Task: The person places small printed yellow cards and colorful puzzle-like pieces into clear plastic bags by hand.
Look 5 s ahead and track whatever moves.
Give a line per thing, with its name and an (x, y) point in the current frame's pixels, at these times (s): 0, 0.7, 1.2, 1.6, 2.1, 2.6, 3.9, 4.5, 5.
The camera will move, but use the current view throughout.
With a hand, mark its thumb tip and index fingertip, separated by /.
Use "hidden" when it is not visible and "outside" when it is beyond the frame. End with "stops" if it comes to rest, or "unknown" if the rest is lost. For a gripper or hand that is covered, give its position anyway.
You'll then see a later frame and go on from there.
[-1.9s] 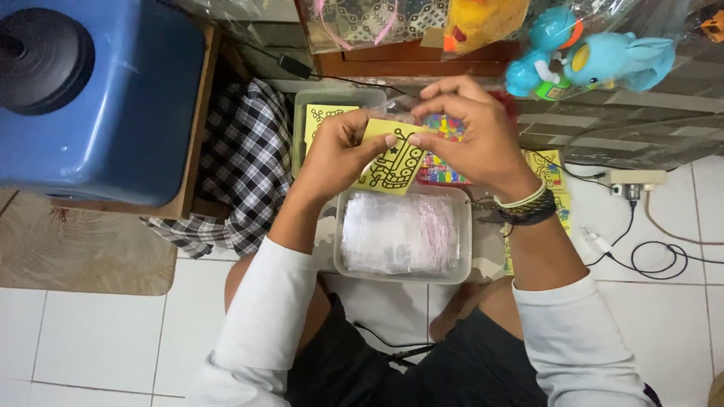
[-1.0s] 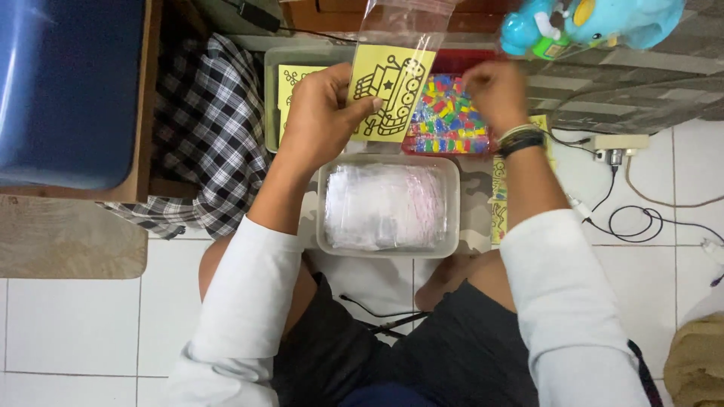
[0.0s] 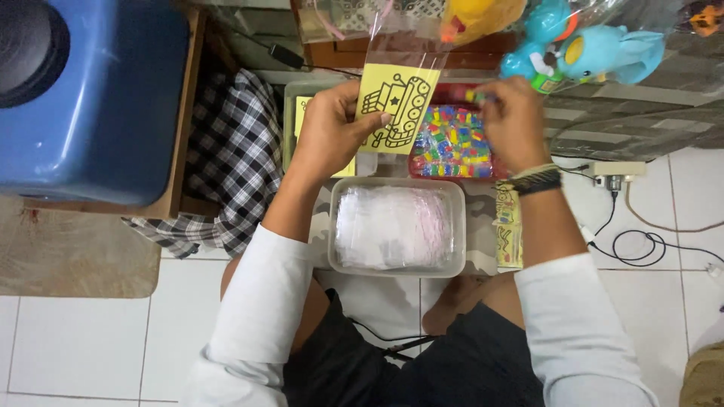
yellow card with tank drawing: (395, 109) (414, 134) (422, 135) (422, 135) (425, 136) (406, 114) (359, 85) (366, 85) (372, 86)
clear plastic bag: (400, 86) (431, 111) (436, 117) (436, 118) (437, 119) (415, 92) (361, 66) (369, 65) (375, 67)
strip of colorful pieces: (466, 95) (460, 109) (466, 96) (465, 99) (457, 107) (413, 124) (364, 96) (370, 95) (378, 96)
left hand: (388, 119)/(384, 106) (404, 142)/(403, 132) (407, 144)/(406, 138) (408, 145)/(404, 140) (412, 148)/(410, 141) (393, 126)/(397, 102) (344, 100)/(341, 82) (351, 101)/(348, 83) (359, 99)/(358, 81)
right hand: (488, 106)/(479, 95) (469, 111)/(461, 108) (473, 92)/(472, 88) (475, 92)/(471, 86) (467, 101)/(461, 89) (494, 63)/(496, 50) (403, 115)/(410, 106) (409, 116)/(405, 113) (452, 48)/(457, 33)

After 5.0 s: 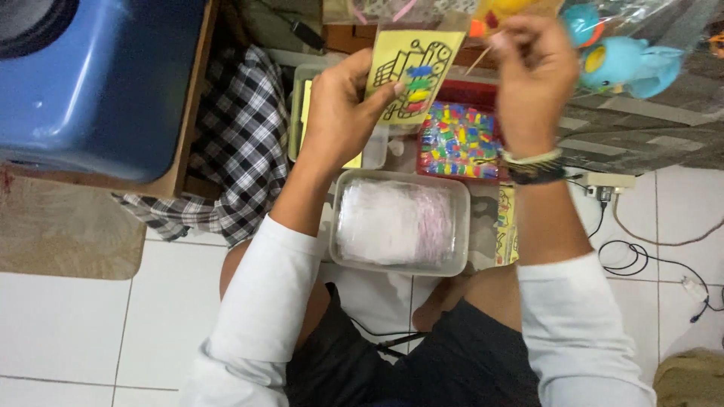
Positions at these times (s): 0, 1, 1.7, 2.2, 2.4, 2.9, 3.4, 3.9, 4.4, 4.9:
yellow card with tank drawing: (412, 77) (472, 120) (466, 112) (467, 125) (463, 126) (465, 123) (466, 124) (459, 125) (457, 125) (468, 126)
clear plastic bag: (417, 57) (495, 99) (481, 89) (477, 101) (474, 103) (481, 92) (481, 92) (472, 93) (466, 93) (479, 94)
strip of colorful pieces: (417, 88) (479, 130) (474, 124) (456, 146) (452, 152) (451, 156) (450, 153) (446, 150) (443, 148) (449, 156)
wooden toothpick: (480, 59) (512, 85) (465, 133) (459, 142) (456, 146) (450, 155) (448, 152) (443, 149) (442, 148) (448, 155)
left hand: (397, 90)/(397, 71) (458, 132)/(463, 116) (456, 125)/(458, 112) (458, 118)/(460, 102) (450, 106)/(453, 103) (439, 84)/(449, 85) (437, 83)/(445, 90) (440, 84)/(448, 89) (435, 74)/(444, 83) (447, 114)/(459, 69)
right hand: (495, 42)/(506, 26) (526, 71)/(544, 62) (523, 80)/(535, 53) (507, 91)/(512, 89) (505, 89)/(519, 68) (507, 82)/(510, 81) (506, 80)/(502, 79) (494, 86)/(489, 92) (498, 80)/(482, 94) (516, 71)/(497, 89)

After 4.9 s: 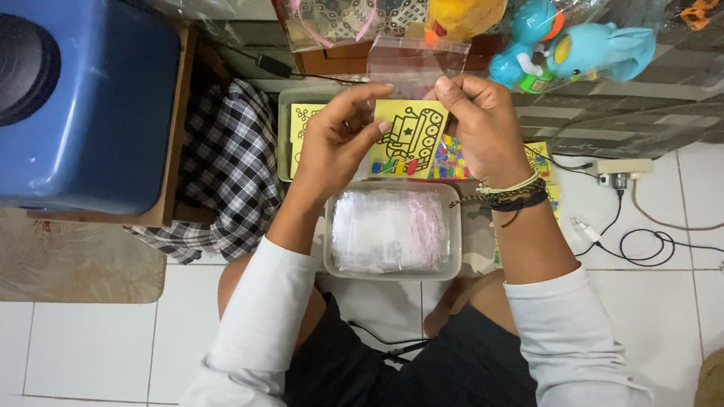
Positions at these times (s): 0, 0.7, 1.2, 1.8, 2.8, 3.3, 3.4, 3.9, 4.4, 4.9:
yellow card with tank drawing: (408, 138) (394, 132) (389, 133) (407, 131) (441, 129) (570, 148) (601, 151) (578, 154) (496, 190) (499, 194)
clear plastic bag: (413, 109) (393, 116) (391, 126) (407, 127) (440, 128) (571, 148) (602, 151) (576, 153) (496, 190) (499, 194)
strip of colorful pieces: (395, 167) (383, 158) (379, 153) (395, 156) (434, 162) (554, 166) (584, 161) (570, 176) (493, 208) (492, 209)
wooden toothpick: (394, 166) (382, 157) (387, 156) (393, 155) (429, 163) (540, 166) (569, 160) hidden hidden hidden
left hand: (388, 129)/(389, 89) (381, 113)/(380, 86) (372, 114)/(372, 101) (380, 122)/(378, 102) (406, 120)/(399, 118) (419, 133)/(420, 120) (407, 126)/(406, 114) (359, 147)/(358, 138) (373, 164)/(376, 154) (366, 223)/(370, 198)
right hand: (443, 85)/(431, 103) (418, 110)/(423, 86) (416, 116)/(424, 108) (434, 102)/(439, 98) (465, 127)/(467, 101) (588, 134)/(598, 127) (599, 139)/(610, 131) (597, 154)/(606, 146) (511, 194)/(511, 189) (534, 166)/(536, 164)

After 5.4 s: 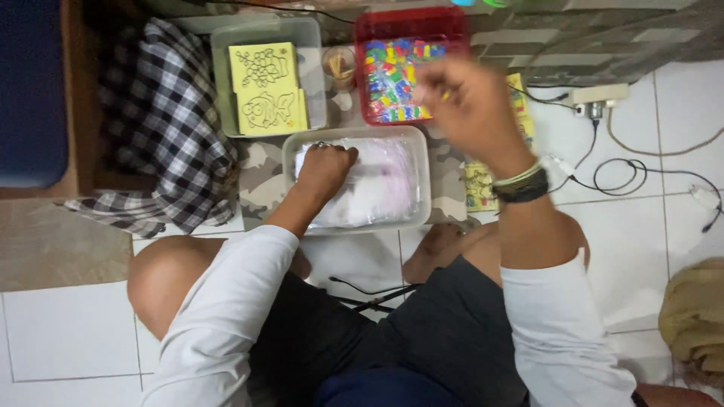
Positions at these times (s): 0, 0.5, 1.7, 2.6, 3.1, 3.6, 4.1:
clear plastic bag: (362, 172) (367, 167) (374, 156) (364, 89) (343, 86) (216, 3) outside
yellow card with fish drawing: (269, 112) (269, 112) (269, 112) (269, 112) (269, 112) (269, 112) (295, 122)
left hand: (339, 159)/(349, 158) (340, 158)/(345, 160) (350, 159)/(351, 159) (355, 112)/(354, 107) (336, 116)/(335, 105) (224, 47)/(216, 25) (212, 28)/(200, 9)
right hand: (423, 96)/(419, 73) (399, 173)/(406, 161) (403, 148)/(397, 141) (388, 81)/(411, 15) (358, 90)/(361, 81) (301, 112)/(300, 99) (295, 126)/(293, 93)

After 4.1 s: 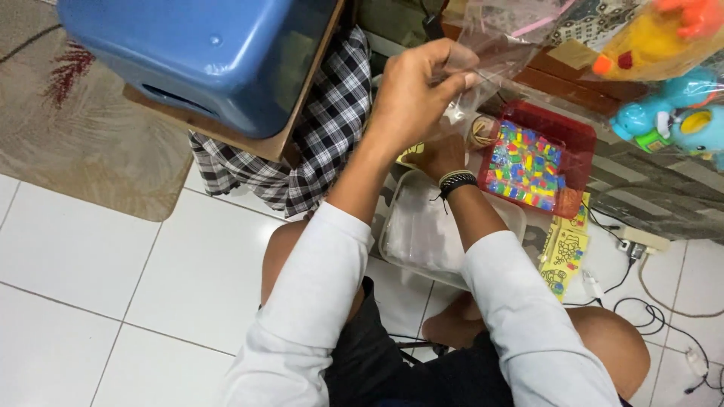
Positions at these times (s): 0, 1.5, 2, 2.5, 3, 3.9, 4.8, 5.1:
clear plastic bag: (486, 62) (547, 166) (546, 175) (551, 173) (553, 175) (554, 175) (557, 120) (547, 115)
yellow card with fish drawing: (412, 153) (691, 176) (669, 182) (678, 178) (634, 185) (587, 198) (584, 145) (566, 138)
left hand: (472, 81)/(472, 64) (524, 185)/(529, 177) (525, 181)/(531, 175) (526, 179)/(523, 177) (522, 189)/(519, 187) (540, 173)/(550, 164) (524, 142)/(532, 130) (513, 138)/(516, 125)
right hand: (409, 156)/(423, 129) (656, 163)/(660, 164) (658, 163)/(649, 158) (655, 155)/(665, 148) (630, 160)/(632, 159) (610, 185)/(615, 174) (586, 150)/(585, 143) (510, 189)/(503, 165)

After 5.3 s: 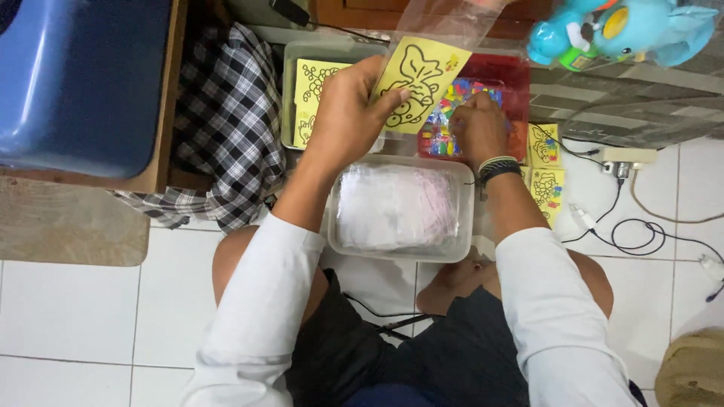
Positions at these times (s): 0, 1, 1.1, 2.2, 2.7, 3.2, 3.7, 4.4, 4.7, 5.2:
clear plastic bag: (428, 63) (466, 61) (466, 61) (487, 73) (482, 76) (477, 87) (479, 87) (456, 86) (379, 35) (332, 34)
yellow card with fish drawing: (416, 86) (436, 87) (434, 87) (452, 99) (450, 101) (453, 104) (457, 109) (437, 105) (373, 60) (329, 61)
strip of colorful pieces: hidden (500, 87) (492, 86) (565, 19) (547, 37) (510, 70) (500, 89) (453, 108) (391, 69) (346, 69)
left hand: (401, 97)/(404, 79) (427, 99)/(423, 93) (426, 100)/(422, 97) (438, 110)/(440, 96) (436, 111)/(438, 99) (441, 116)/(445, 99) (445, 118)/(450, 91) (431, 110)/(431, 97) (363, 71)/(361, 51) (325, 70)/(315, 54)
right hand: (460, 126)/(458, 127) (500, 97)/(503, 86) (508, 91)/(506, 76) (580, 15)/(585, 2) (563, 31)/(559, 19) (529, 66)/(517, 52) (529, 74)/(518, 63) (490, 74)/(485, 73) (485, 12)/outside (414, 90)/(425, 81)

